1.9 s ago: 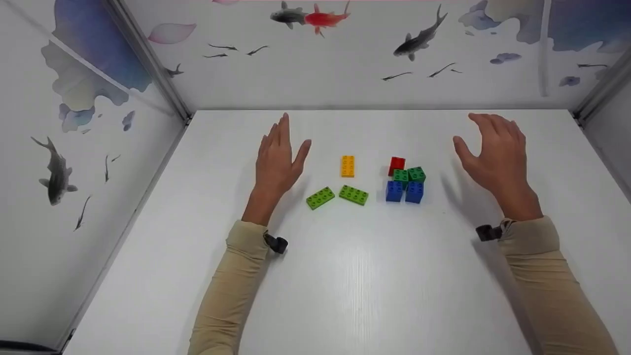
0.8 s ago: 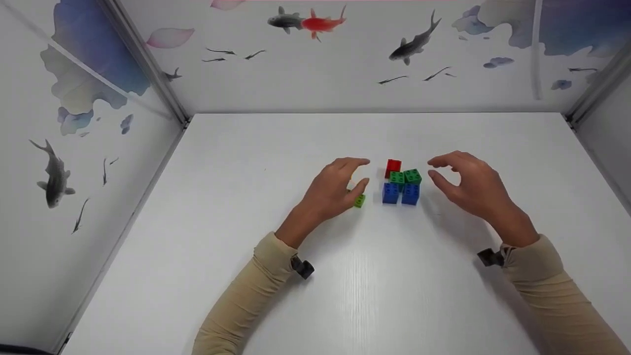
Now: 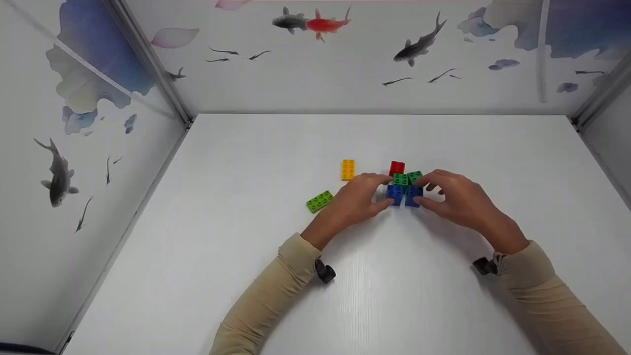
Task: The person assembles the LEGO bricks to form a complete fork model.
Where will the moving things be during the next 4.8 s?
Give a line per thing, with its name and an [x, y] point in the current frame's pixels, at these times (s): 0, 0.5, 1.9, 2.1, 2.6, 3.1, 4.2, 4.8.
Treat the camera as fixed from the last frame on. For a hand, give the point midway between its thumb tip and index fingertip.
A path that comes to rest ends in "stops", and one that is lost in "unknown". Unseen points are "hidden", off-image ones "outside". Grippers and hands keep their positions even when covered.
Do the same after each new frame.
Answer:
blue square brick: [394, 195] [395, 195] [388, 216] [388, 216] [389, 218] stops
blue square brick: [414, 196] [414, 197] [407, 196] [406, 197] [399, 201] [395, 206] stops
left hand: [397, 193] [398, 193] [391, 215] stops
right hand: [420, 196] [419, 197] [413, 197] [411, 198] [405, 203] [401, 208] stops

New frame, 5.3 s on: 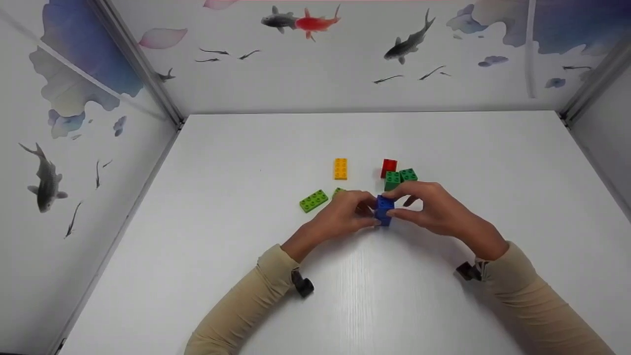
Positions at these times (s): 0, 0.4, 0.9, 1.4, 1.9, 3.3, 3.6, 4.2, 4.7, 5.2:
blue square brick: [383, 221] [383, 220] [383, 221] [383, 221] [383, 221] [370, 197] [361, 185] [328, 172] [314, 173] [314, 174]
blue square brick: [385, 207] [385, 207] [385, 207] [385, 208] [385, 207] [371, 182] [361, 171] [326, 160] [311, 161] [312, 161]
left hand: [384, 216] [383, 217] [383, 217] [383, 217] [385, 217] [372, 192] [362, 181] [330, 169] [317, 170] [316, 174]
right hand: [392, 210] [392, 210] [392, 210] [392, 211] [391, 211] [392, 201] [392, 205] [390, 210] [386, 213] [379, 211]

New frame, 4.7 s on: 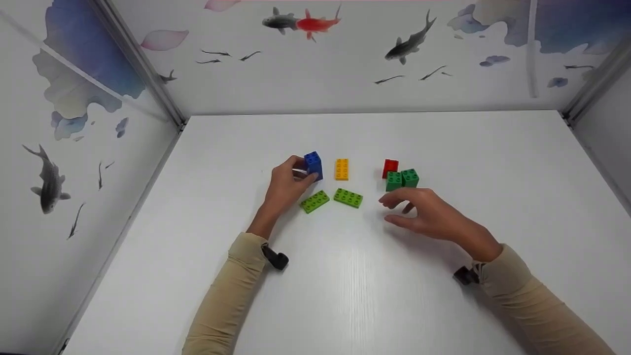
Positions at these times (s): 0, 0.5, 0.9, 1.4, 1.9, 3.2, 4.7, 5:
lime green flat plate: [314, 202] [314, 202] [314, 202] [315, 200] [315, 200] [358, 211] [361, 218] [361, 218]
lime green flat plate: [348, 198] [348, 198] [348, 198] [348, 198] [348, 198] [389, 219] stops
left hand: [318, 171] [317, 175] [315, 180] [321, 199] [322, 203] [364, 213] [366, 220] [366, 221]
right hand: [388, 213] [380, 211] [371, 208] [359, 202] [354, 203] [397, 223] stops

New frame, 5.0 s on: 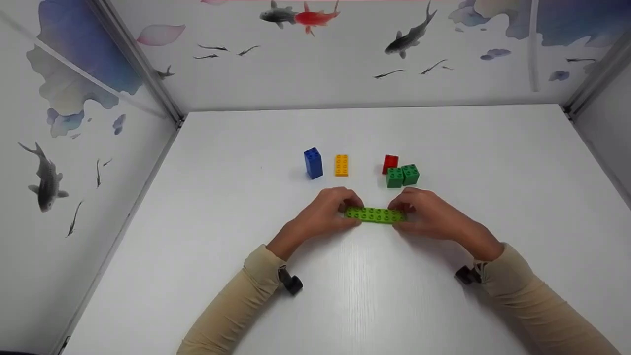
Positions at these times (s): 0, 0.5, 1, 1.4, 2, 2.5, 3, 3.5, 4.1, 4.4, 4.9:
dark green square brick: [410, 175] [410, 175] [410, 175] [410, 175] [410, 175] [410, 178] [413, 184] [404, 201] [401, 210] stops
right hand: [396, 220] [394, 220] [406, 190] [420, 171] [416, 173] [415, 178] [416, 185] [408, 202] [405, 211] stops

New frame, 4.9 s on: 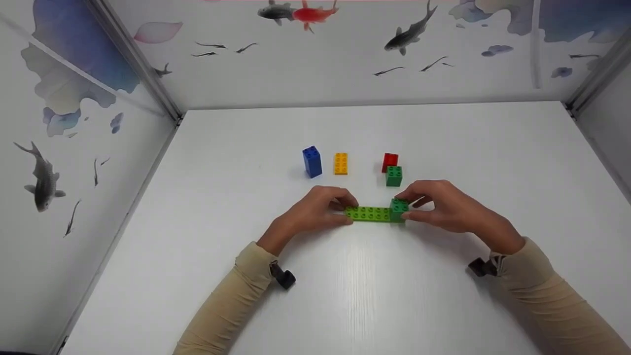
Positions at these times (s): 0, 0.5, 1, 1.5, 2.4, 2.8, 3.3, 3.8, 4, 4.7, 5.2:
right hand: [404, 211] [403, 211] [404, 212] [399, 215] [409, 180] [403, 178] [400, 180] [402, 181] [404, 182] [403, 180] [401, 177]

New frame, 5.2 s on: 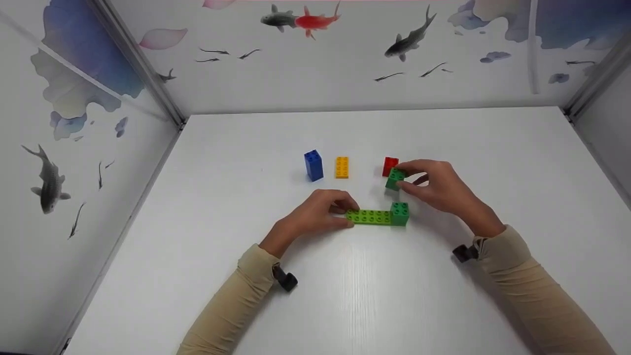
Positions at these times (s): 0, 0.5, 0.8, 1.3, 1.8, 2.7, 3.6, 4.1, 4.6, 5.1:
dark green square brick: [395, 179] [387, 184] [384, 187] [378, 203] [377, 210] stops
right hand: [401, 180] [393, 183] [390, 187] [384, 203] [382, 209] [381, 213] stops

